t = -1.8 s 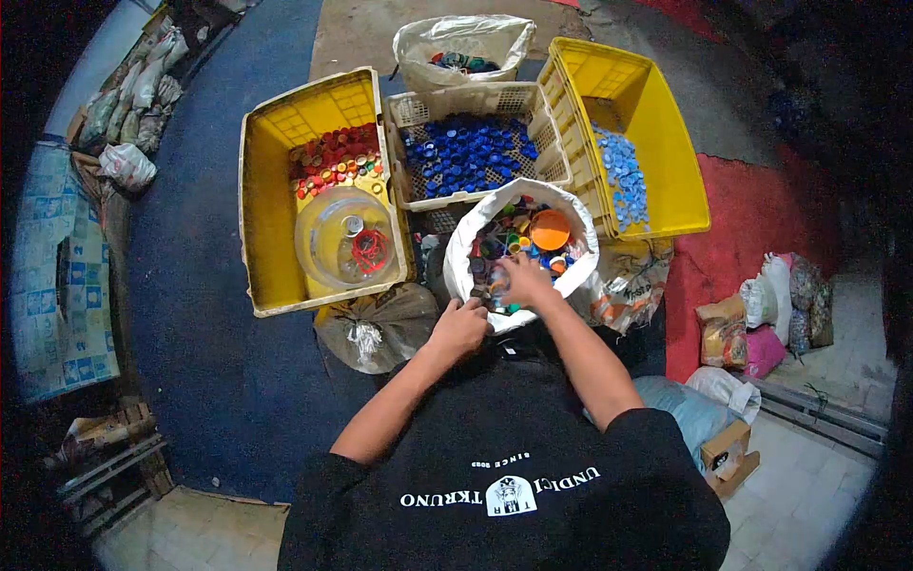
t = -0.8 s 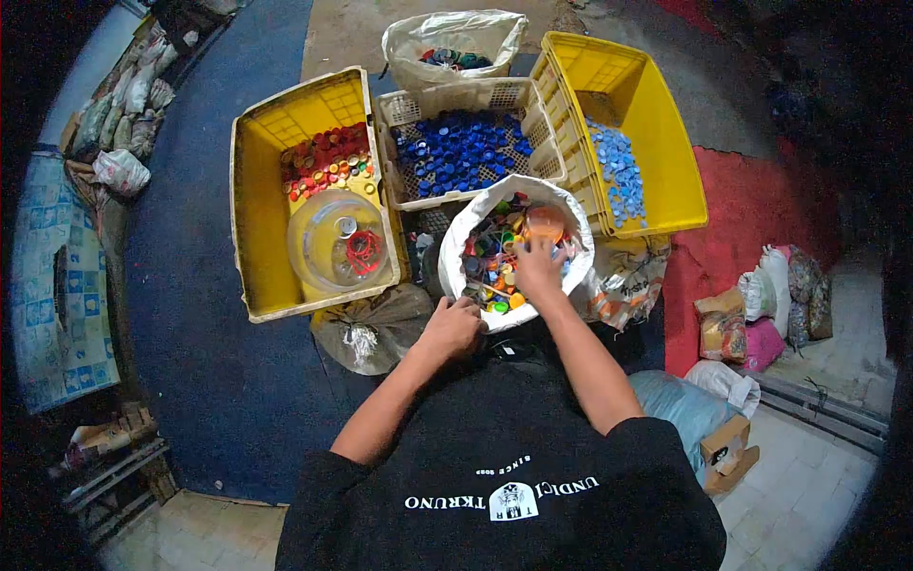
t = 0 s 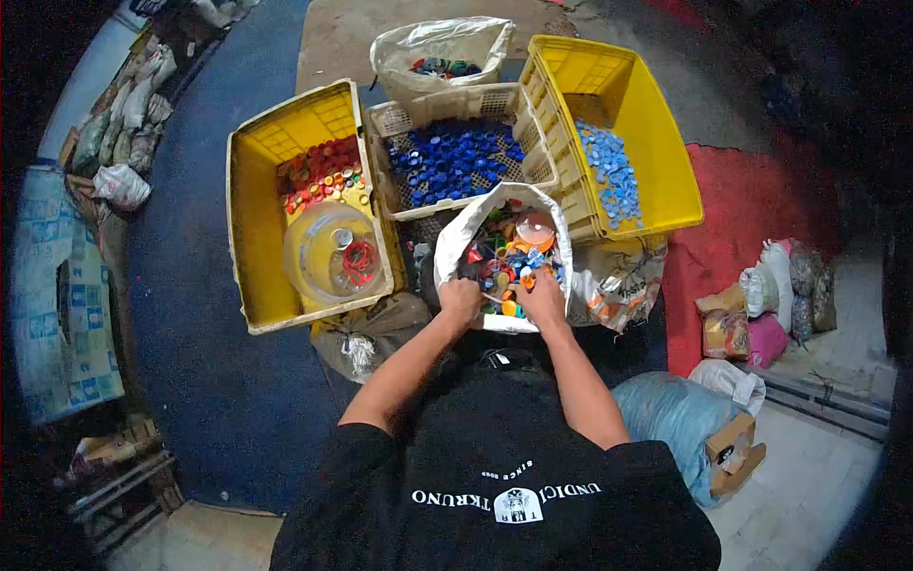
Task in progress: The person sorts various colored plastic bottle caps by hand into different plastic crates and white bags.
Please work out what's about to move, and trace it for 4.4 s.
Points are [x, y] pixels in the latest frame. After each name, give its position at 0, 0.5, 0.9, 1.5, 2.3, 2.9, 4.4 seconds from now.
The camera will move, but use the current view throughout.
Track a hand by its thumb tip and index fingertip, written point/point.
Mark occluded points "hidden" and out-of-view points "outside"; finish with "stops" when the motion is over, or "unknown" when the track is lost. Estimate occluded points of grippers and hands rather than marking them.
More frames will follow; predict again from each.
handful of gold bottle caps: hidden hidden hidden hidden hidden [474, 285] [453, 280]
handful of gold and orange caps: [528, 281] [541, 274] hidden hidden hidden hidden [489, 266]
left hand: [474, 296]/[471, 300] [471, 279]/[461, 280] [478, 297]/[478, 283] [503, 277]/[502, 275] [505, 286]/[502, 276] [491, 289]/[481, 272] [434, 262]/[457, 266]
right hand: [519, 284]/[534, 273] [533, 280]/[541, 267] [510, 267]/[517, 264] [549, 263]/[549, 264] [528, 269]/[524, 266] [514, 268]/[515, 265] [491, 241]/[475, 256]

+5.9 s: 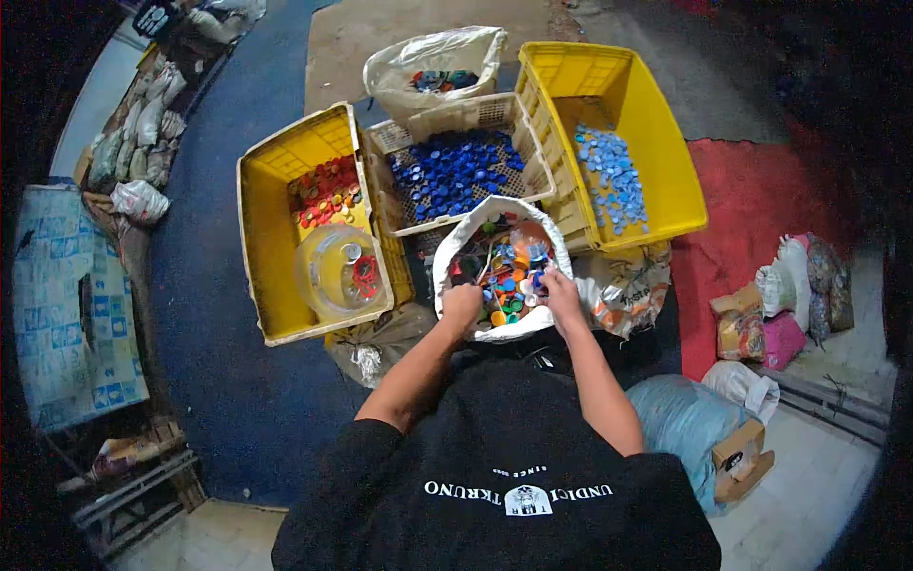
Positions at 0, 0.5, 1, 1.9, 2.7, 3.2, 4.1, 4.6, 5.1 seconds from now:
handful of dark blue caps: [541, 284] [537, 287] [529, 286] [515, 283] hidden hidden hidden hidden hidden
left hand: [475, 298]/[473, 302] [494, 302]/[480, 285] [459, 319]/[444, 309] [455, 302]/[461, 302] [476, 284]/[473, 276] [499, 358]/[503, 341] [515, 296]/[513, 283] [514, 295]/[511, 285] [525, 242]/[523, 241]
right hand: [542, 277]/[538, 282] [541, 270]/[534, 272] [473, 251]/[473, 241] [510, 269]/[499, 270] [530, 245]/[525, 244] [519, 248]/[529, 226] [530, 309]/[526, 301] [552, 254]/[552, 257] [561, 265]/[558, 259]

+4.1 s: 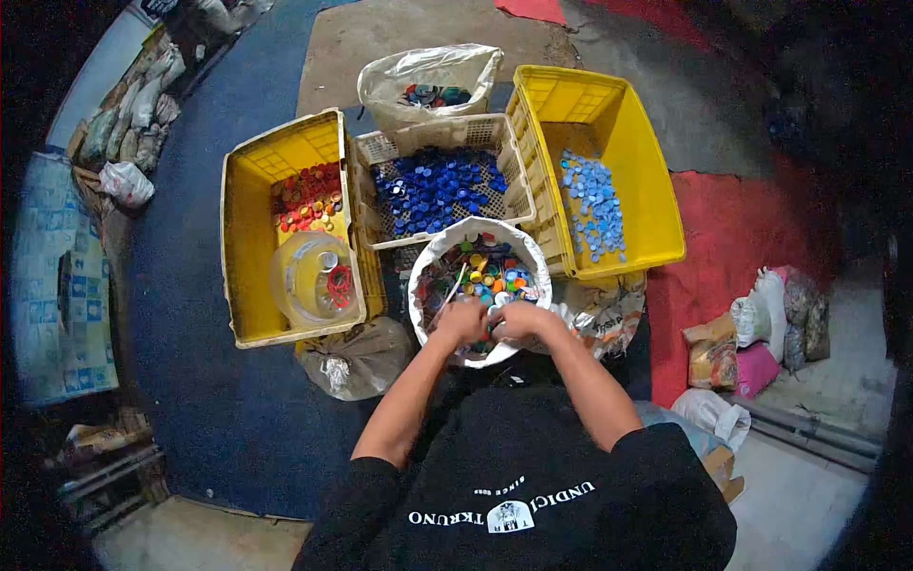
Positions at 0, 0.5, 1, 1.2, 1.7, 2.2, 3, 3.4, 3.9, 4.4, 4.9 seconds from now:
handful of light blue caps: hidden hidden [529, 294] [537, 311] [542, 310] [544, 333] [420, 333] [419, 331] [507, 299] [541, 282] hidden
left hand: [487, 318]/[486, 305] [486, 317]/[484, 307] [501, 265]/[500, 264] [496, 269]/[494, 265] [493, 269]/[494, 264] [494, 276]/[489, 267] [420, 338]/[422, 328] [418, 336]/[420, 327] [457, 288]/[470, 291] [509, 262]/[519, 273] [494, 269]/[494, 267]
right hand: [501, 332]/[498, 324] [527, 278]/[527, 281] [535, 290]/[532, 284] [544, 300]/[534, 295] [542, 295]/[539, 293] [543, 322]/[534, 313] [495, 253]/[501, 258] [493, 260]/[497, 264] [505, 281]/[501, 273] [564, 260]/[536, 259] [592, 283]/[576, 275]

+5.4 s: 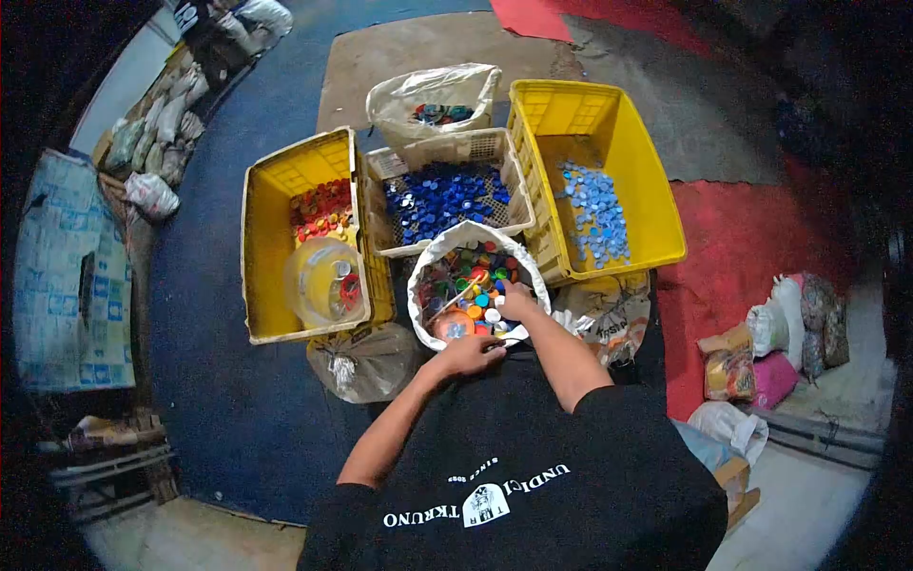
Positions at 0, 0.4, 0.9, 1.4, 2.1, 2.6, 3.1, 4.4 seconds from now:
handful of blue bottle caps: hidden [496, 282] [489, 335] [504, 331] hidden hidden hidden [466, 298]
left hand: [504, 352]/[499, 345] [493, 365]/[491, 353] [478, 318]/[474, 314] [503, 279]/[496, 279] [509, 309]/[507, 299] [509, 310]/[503, 303] [462, 317]/[446, 311] [443, 290]/[449, 293]
right hand: [497, 307]/[505, 281] [489, 290]/[500, 278] [489, 343]/[497, 328] [503, 337]/[513, 329] [518, 307]/[515, 309] [525, 315]/[527, 321] [509, 316]/[504, 312] [468, 274]/[469, 287]

